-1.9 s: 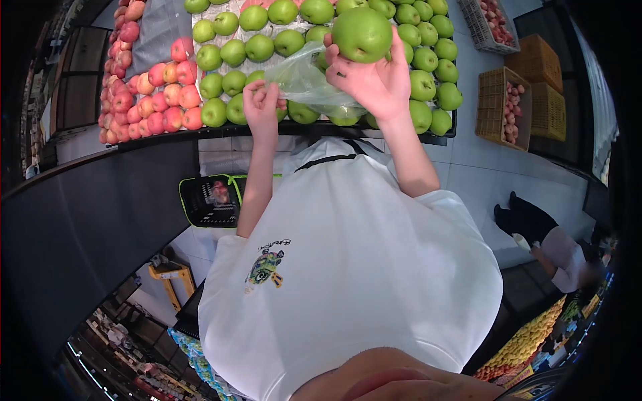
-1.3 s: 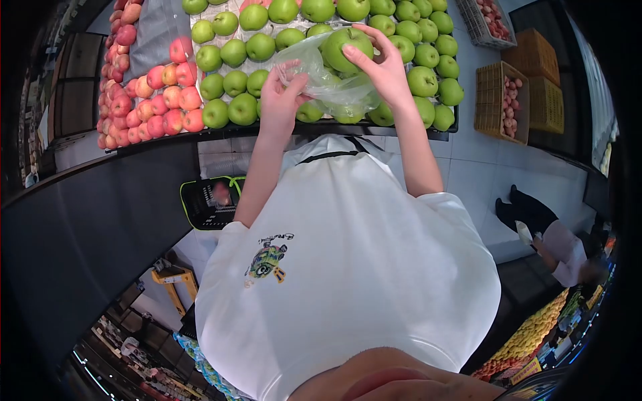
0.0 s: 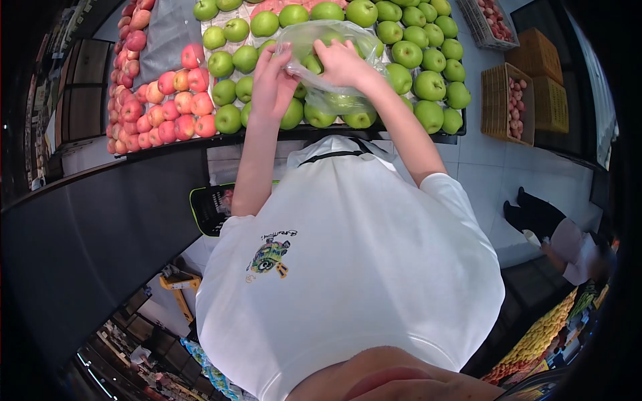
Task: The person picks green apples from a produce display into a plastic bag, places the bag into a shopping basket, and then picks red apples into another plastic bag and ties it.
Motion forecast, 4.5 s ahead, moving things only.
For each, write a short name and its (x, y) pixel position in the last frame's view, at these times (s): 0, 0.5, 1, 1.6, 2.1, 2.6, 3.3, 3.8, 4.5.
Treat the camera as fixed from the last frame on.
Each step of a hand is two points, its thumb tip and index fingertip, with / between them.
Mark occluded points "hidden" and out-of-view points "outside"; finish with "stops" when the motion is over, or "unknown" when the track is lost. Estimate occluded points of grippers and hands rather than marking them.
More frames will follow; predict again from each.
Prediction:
green apple: (327, 52) (347, 57) (318, 66) hidden hidden hidden hidden hidden hidden
clear plastic bag of green apples: (333, 70) (342, 76) (327, 78) (336, 73) (345, 77) (271, 159) (256, 220) (239, 227) (217, 249)
left hand: (285, 52)/(284, 44) (305, 92)/(305, 79) (274, 83)/(274, 76) (307, 19)/(305, 12) (325, 61)/(326, 46) (340, 117)/(284, 94) (211, 215)/(244, 217) (226, 231)/(234, 234) (210, 266)/(202, 259)
right hand: (313, 80)/(321, 53) (373, 52)/(390, 35) (394, 79)/(387, 70) (365, 38)/(349, 16) (377, 17)/(359, 11) (282, 164)/(266, 166) (259, 139)/(246, 134) (211, 218)/(207, 226) (215, 228)/(213, 236)

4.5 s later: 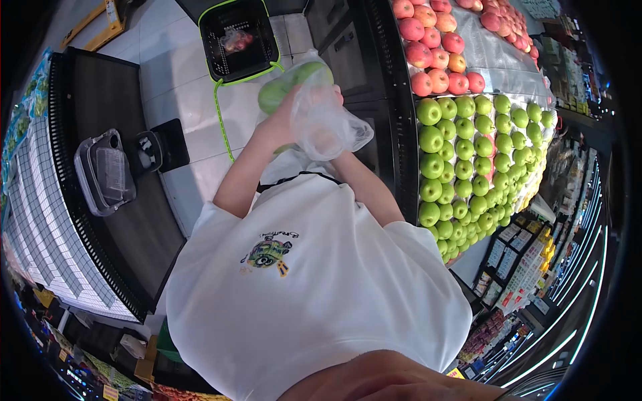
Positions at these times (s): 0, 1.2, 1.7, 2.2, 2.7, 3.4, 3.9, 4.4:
clear plastic bag of green apples: (306, 103) (231, 123) (242, 43) (248, 50) (248, 53) (245, 58) stops
black shopping basket with green handle: (239, 40) (242, 78) (242, 43) (243, 19) (244, 13) (240, 15) (242, 26) (242, 36)
left hand: (330, 124)/(336, 107) (230, 116)/(226, 111) (234, 42)/(231, 44) (244, 53)/(244, 53) (244, 54)/(244, 55) (252, 62)/(252, 62) (250, 66)/(243, 89) (276, 90)/(263, 83)
right hand: (326, 94)/(309, 87) (297, 141)/(297, 141) (290, 85)/(288, 81) (291, 71)/(289, 68) (293, 73)/(289, 70) (285, 61)/(282, 56) (298, 72)/(299, 66) (298, 78)/(299, 64)

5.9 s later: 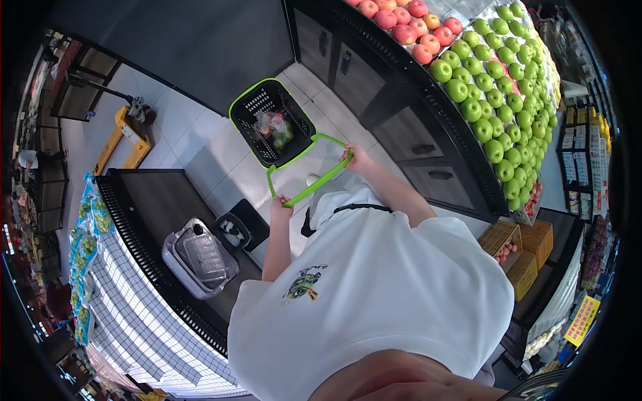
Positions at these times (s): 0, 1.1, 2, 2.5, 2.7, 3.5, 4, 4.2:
clear plastic bag of green apples: (280, 134) (335, 178) (306, 204) (291, 211) (291, 196) (327, 136) (338, 123) (334, 119)
black shopping basket with green handle: (272, 123) (327, 164) (302, 196) (289, 200) (291, 189) (328, 132) (342, 123) (339, 119)
clear plastic bag of red apples: (269, 122) (326, 162) (302, 192) (295, 194) (299, 181) (344, 137) (355, 131) (350, 127)
left hand: (276, 195)/(279, 195) (307, 234)/(305, 234) (268, 199)/(275, 201) (282, 190)/(288, 192) (279, 176)/(281, 179) (270, 120)/(265, 109) (288, 87)/(289, 73) (271, 71)/(272, 63)
right hand: (345, 145)/(346, 147) (380, 207)/(381, 208) (334, 214)/(327, 221) (310, 211)/(303, 220) (301, 202)/(293, 217) (318, 165)/(317, 168) (329, 150)/(328, 152) (321, 142)/(319, 142)

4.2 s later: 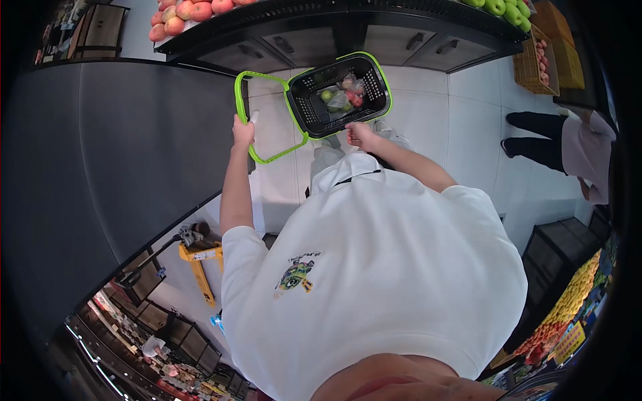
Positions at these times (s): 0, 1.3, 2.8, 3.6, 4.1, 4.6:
clear plastic bag of green apples: (335, 99) (273, 109) (372, 96) (431, 93) (472, 92) (478, 72)
black shopping basket with green handle: (338, 95) (271, 104) (387, 92) (447, 93) (484, 93) (494, 79)
clear plastic bag of red apples: (353, 91) (290, 103) (392, 93) (449, 93) (483, 91) (491, 75)
left hand: (249, 123)/(242, 117) (261, 106)/(254, 95) (315, 96)/(308, 96) (343, 111)/(342, 113) (315, 129)/(315, 132) (344, 73)/(342, 75)
right hand: (347, 127)/(346, 128) (347, 123)/(348, 127) (346, 119)/(346, 122) (398, 94)/(401, 95) (461, 85)/(462, 94) (462, 75)/(470, 76)

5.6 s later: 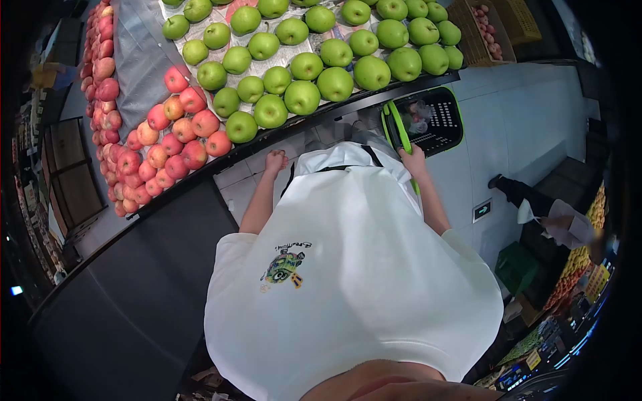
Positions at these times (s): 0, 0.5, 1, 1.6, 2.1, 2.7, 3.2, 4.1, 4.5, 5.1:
black shopping basket with green handle: (425, 122) (431, 120) (436, 119) (440, 121) (443, 118) (432, 119) (399, 138) (358, 148) (352, 149) (356, 155)
left hand: (282, 153)/(284, 152) (311, 151)/(308, 152) (312, 150)/(312, 151) (413, 116)/(402, 118) (422, 131)/(410, 122) (407, 139)/(410, 130) (367, 172)/(372, 156) (338, 180)/(340, 168) (330, 181)/(332, 170) (332, 186)/(335, 174)
right hand: (400, 149)/(404, 146) (398, 106)/(403, 108) (397, 104)/(402, 109) (402, 104)/(405, 110) (403, 99)/(401, 105) (400, 111)/(399, 118) (383, 138)/(381, 144) (348, 154)/(345, 160) (343, 154)/(340, 159) (340, 158)/(337, 164)

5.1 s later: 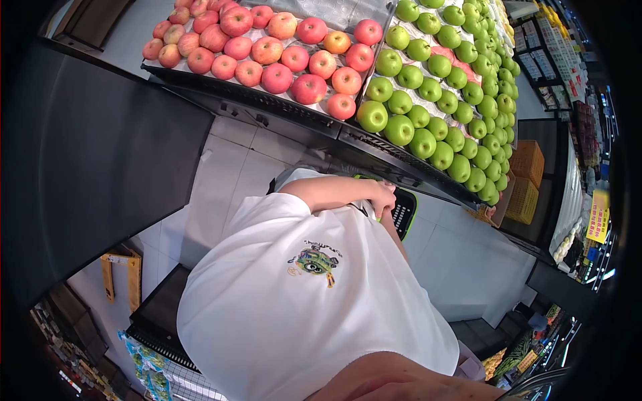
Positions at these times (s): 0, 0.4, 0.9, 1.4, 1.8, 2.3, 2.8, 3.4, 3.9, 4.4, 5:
black shopping basket with green handle: (396, 209) (396, 211) (393, 214) (401, 223) (407, 225) (408, 217) (410, 219) (404, 205) stops
clear plastic bag of red apples: hidden hidden (403, 211) (378, 206) (378, 206) (380, 202) (389, 211) (442, 235) (385, 166) (288, 78) (282, 65)
left hand: (375, 217)/(381, 210) (374, 219)/(380, 211) (369, 217)/(375, 211) (388, 223)/(397, 219) (389, 214)/(389, 212) (381, 208)/(377, 205) (380, 208)/(378, 206) (406, 235)/(424, 205) (383, 192)/(415, 138) (276, 79)/(277, 68) (280, 47)/(282, 40)
right hand: (383, 202)/(377, 203) (380, 199)/(373, 201) (375, 179)/(368, 179) (375, 228)/(373, 226) (381, 218)/(379, 219) (387, 204)/(389, 209) (393, 220)/(392, 220) (452, 266)/(454, 262) (418, 183)/(416, 170) (257, 65)/(269, 45) (275, 72)/(282, 61)

